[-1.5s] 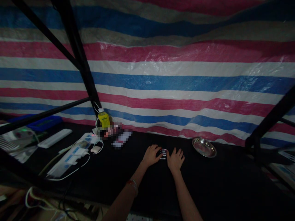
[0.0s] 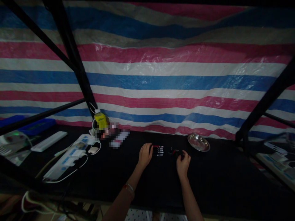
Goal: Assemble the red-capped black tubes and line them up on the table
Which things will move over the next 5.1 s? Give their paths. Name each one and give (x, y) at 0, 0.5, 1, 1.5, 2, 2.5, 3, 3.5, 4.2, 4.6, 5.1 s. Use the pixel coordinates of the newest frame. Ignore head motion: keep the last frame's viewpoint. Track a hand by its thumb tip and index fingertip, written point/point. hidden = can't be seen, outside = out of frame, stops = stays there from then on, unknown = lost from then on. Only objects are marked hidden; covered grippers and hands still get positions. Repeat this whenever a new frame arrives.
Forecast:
left hand: (152, 147)/(153, 145) (169, 162)/(174, 153) (169, 158)/(173, 155) (170, 160)/(173, 158) (169, 160)/(174, 156) (170, 159)/(173, 157) (169, 158)/(172, 157) (157, 159)/(158, 155) (162, 158)/(164, 158) (162, 158)/(164, 156) (160, 156)/(162, 154)
right hand: (180, 155)/(183, 150) (173, 159)/(172, 154) (173, 159)/(171, 156) (176, 156)/(174, 155) (177, 155)/(175, 152) (174, 154)/(176, 153) (171, 155)/(172, 151) (173, 154)/(175, 151) (171, 152)/(174, 149) (172, 151)/(173, 149) (168, 151)/(168, 148)

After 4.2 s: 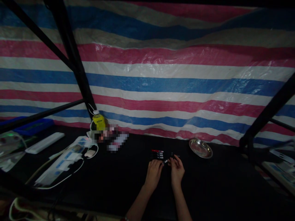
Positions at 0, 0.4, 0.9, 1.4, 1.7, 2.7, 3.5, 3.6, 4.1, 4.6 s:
black pen with white label: (162, 163) (162, 162) (160, 161) (157, 160) (157, 159) (160, 160) (156, 162) stops
left hand: (161, 165)/(164, 164) (162, 164)/(164, 162) (160, 162)/(162, 160) (158, 159)/(159, 160) (156, 158)/(157, 160) (157, 160)/(156, 158) (148, 159)/(148, 155) (147, 160)/(148, 155) (147, 160)/(148, 156) (147, 162)/(151, 157)
right hand: (171, 158)/(174, 155) (172, 158)/(174, 155) (168, 157)/(169, 153) (164, 155)/(165, 152) (161, 159)/(163, 152) (170, 158)/(173, 154) (162, 161)/(163, 161) (162, 161)/(163, 161) (161, 162)/(162, 161) (173, 157)/(175, 154)

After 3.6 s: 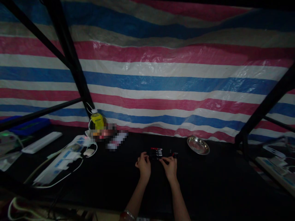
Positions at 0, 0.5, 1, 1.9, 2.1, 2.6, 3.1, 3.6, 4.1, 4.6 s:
left hand: (147, 158)/(147, 153) (146, 157)/(147, 154) (146, 159)/(150, 155) (162, 162)/(165, 160) (168, 164)/(171, 159) (170, 163)/(174, 158) (167, 162)/(172, 159) (169, 162)/(171, 161) (167, 160)/(170, 160) (165, 159)/(168, 151)
right hand: (161, 159)/(162, 158) (160, 159)/(161, 158) (171, 155)/(173, 152) (170, 152)/(169, 152) (174, 150)/(174, 149) (177, 150)/(177, 150) (177, 151)/(177, 147) (176, 151)/(177, 148) (175, 150)/(175, 148) (172, 151)/(173, 148)

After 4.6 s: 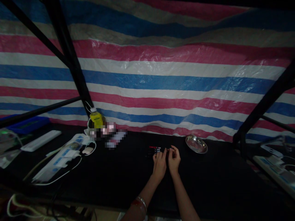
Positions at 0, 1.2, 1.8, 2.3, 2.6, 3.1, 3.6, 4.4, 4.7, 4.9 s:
black pen with white label: (155, 154) (155, 154) (155, 154) (155, 154) (155, 154) (155, 154) (155, 154) (155, 152) (153, 153) (146, 153)
left hand: (163, 158)/(166, 149) (163, 155)/(165, 154) (163, 155)/(166, 156) (163, 155)/(165, 152) (165, 156)/(167, 151) (163, 155)/(162, 149) (154, 154)/(148, 147) (154, 155)/(155, 150) (151, 154)/(151, 149) (141, 153)/(140, 148)
right hand: (171, 149)/(171, 146) (165, 150)/(164, 149) (165, 151)/(164, 150) (165, 151)/(163, 149) (166, 151)/(164, 148) (165, 151)/(163, 148) (162, 152)/(161, 149) (159, 153)/(159, 148) stops

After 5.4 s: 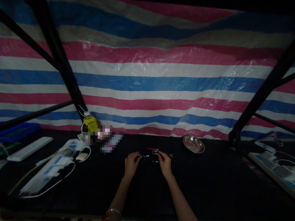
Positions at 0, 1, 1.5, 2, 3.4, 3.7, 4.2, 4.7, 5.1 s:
black pen with white label: (143, 157) (147, 157) (148, 157) (148, 158) (147, 157) (147, 157) (148, 157) (150, 157) (151, 158)
left hand: (141, 157)/(142, 156) (145, 159)/(146, 156) (146, 160)/(147, 157) (146, 160)/(148, 158) (147, 160)/(148, 156) (146, 161)/(148, 156) (147, 159)/(148, 156) (148, 160)/(148, 156) (149, 164)/(148, 156)
right hand: (158, 154)/(157, 151) (157, 156)/(154, 152) (156, 156)/(153, 153) (157, 157)/(153, 152) (154, 159)/(151, 151) (150, 160)/(148, 154) (153, 156)/(152, 152) (156, 156)/(155, 155) (158, 158)/(156, 157)

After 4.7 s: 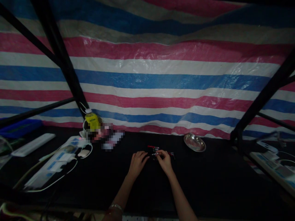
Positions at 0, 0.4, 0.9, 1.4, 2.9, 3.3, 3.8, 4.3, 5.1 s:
left hand: (148, 157)/(149, 154) (150, 162)/(149, 154) (149, 160)/(148, 154) (149, 160)/(148, 154) (171, 170)/(170, 163) (171, 169)/(171, 161) (169, 168)/(172, 158) (171, 166)/(174, 156) (167, 164)/(171, 163)
right hand: (157, 154)/(156, 153) (159, 156)/(157, 155) (158, 156)/(155, 156) (169, 155)/(173, 150) (168, 157)/(168, 156) (169, 158)/(167, 156) (170, 155)/(169, 156) (171, 154)/(171, 154) (181, 152)/(182, 153)

